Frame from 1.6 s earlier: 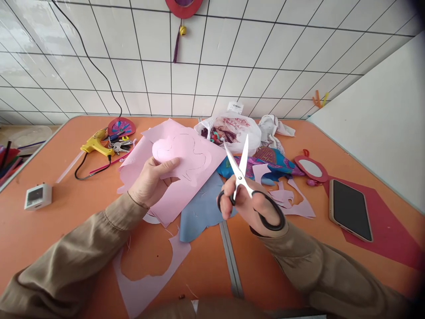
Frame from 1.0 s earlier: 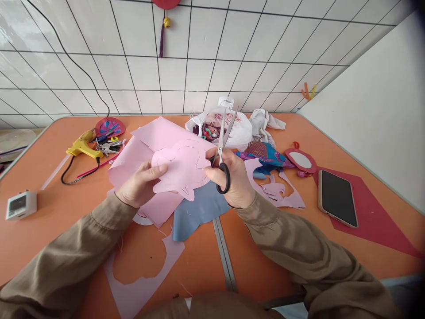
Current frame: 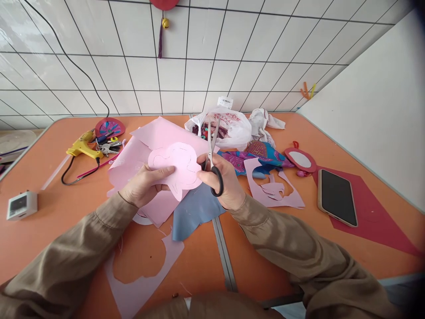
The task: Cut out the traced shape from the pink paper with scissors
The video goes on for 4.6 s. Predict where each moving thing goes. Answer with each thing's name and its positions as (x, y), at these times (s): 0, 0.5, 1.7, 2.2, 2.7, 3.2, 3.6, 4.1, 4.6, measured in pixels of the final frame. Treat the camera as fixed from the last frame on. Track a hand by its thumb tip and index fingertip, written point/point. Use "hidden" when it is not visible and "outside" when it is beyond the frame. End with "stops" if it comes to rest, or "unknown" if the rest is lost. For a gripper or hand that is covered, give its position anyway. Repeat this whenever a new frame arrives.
pink paper cutout with traced outline: (176, 167) (157, 148) (149, 146) (152, 146) (151, 145) (149, 144) (147, 141) (152, 147) (150, 148)
black-handled scissors: (211, 160) (210, 174) (201, 188) stops
left hand: (177, 166)/(181, 162) (156, 149)/(158, 144) (150, 148)/(153, 143) (153, 148)/(154, 147) (153, 149)/(155, 146) (153, 148)/(153, 143) (141, 142)/(148, 141) (146, 144)/(152, 145) (146, 145)/(151, 147)
right hand: (199, 172)/(199, 163) (221, 182)/(202, 193) (204, 201)/(193, 208) (202, 202)/(191, 207) (197, 210)/(192, 208) (191, 210)/(190, 208) (189, 206)/(190, 208) (189, 209)/(189, 208) (190, 211)/(190, 209)

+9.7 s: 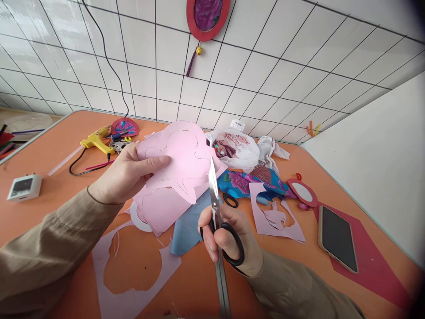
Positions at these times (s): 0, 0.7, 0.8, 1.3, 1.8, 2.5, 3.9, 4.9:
pink paper cutout with traced outline: (178, 158) (175, 156) (175, 155) (171, 153) stops
black-handled scissors: (215, 206) (215, 207) (214, 207) (211, 208) (209, 209) (210, 210) (207, 207) (206, 209)
left hand: (172, 157)/(171, 159) (169, 155)/(167, 157) (168, 155)/(165, 157) (167, 150)/(161, 153) (164, 148)/(160, 150) (162, 146)/(159, 150) (184, 161)/(192, 152) (180, 159)/(191, 166)
right hand: (214, 235)/(202, 228) (212, 236)/(200, 229) (211, 235)/(200, 228) (204, 238)/(199, 229) (201, 238)/(198, 230) (203, 237)/(197, 229) (200, 225)/(194, 225) (200, 232)/(194, 226)

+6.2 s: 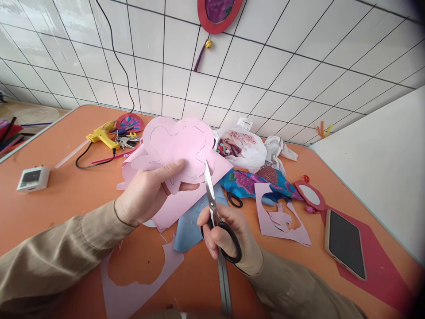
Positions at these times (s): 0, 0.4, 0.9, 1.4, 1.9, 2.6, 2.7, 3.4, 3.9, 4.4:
left hand: (191, 158)/(197, 163) (191, 156)/(196, 164) (191, 156)/(194, 163) (190, 156)/(192, 161) (191, 158)/(192, 164) (193, 164)/(197, 162) (193, 160)/(196, 160) (194, 163)/(198, 159) (194, 168)/(198, 159) (195, 161)/(196, 160)
right hand: (208, 230)/(200, 227) (207, 231)/(199, 227) (205, 231)/(199, 228) (208, 235)/(199, 228) (211, 238)/(200, 229) stops

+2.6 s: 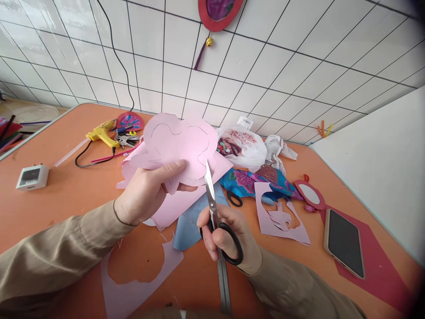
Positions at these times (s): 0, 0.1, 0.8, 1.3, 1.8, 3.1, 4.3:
black-handled scissors: (212, 206) (212, 207) (212, 207) (212, 208) (213, 209) (207, 210) (205, 210)
left hand: (193, 162)/(197, 160) (193, 158)/(196, 158) (194, 162)/(198, 158) (194, 167)/(198, 158) (195, 159)/(196, 158) (192, 155)/(188, 164) (190, 154)/(185, 161)
right hand: (212, 236)/(201, 229) (212, 236)/(200, 229) (211, 236)/(199, 228) (210, 238)/(200, 231) (210, 238)/(199, 231) (199, 235)/(196, 229) (195, 233)/(195, 230)

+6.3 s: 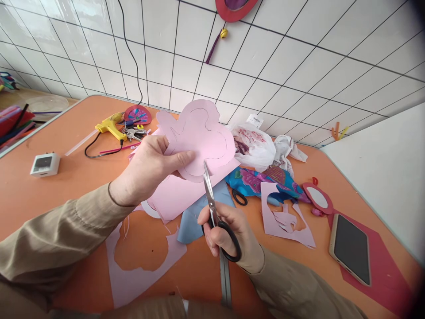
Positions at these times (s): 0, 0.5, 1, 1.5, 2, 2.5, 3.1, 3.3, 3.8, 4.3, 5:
pink paper cutout with traced outline: (197, 139) (197, 139) (197, 137) (196, 138) (197, 139) (193, 138) (192, 139) (192, 139) (192, 139) (191, 138) (197, 149)
left hand: (203, 154)/(195, 152) (201, 152)/(197, 152) (202, 152)/(197, 153) (201, 152)/(197, 162) (201, 151)/(196, 151) (202, 156)/(198, 149) (200, 155)/(198, 140) (199, 156)/(196, 140) (200, 155)/(196, 147) (202, 155)/(197, 148) (207, 157)/(196, 169)
right hand: (207, 232)/(201, 225) (209, 232)/(201, 227) (207, 229)/(201, 225) (207, 228)/(200, 224) (205, 227)/(201, 225) (205, 224)/(202, 222) (203, 227)/(203, 223) (202, 226)/(202, 223) (202, 226)/(202, 223) (211, 228)/(204, 223) (213, 231)/(205, 220)

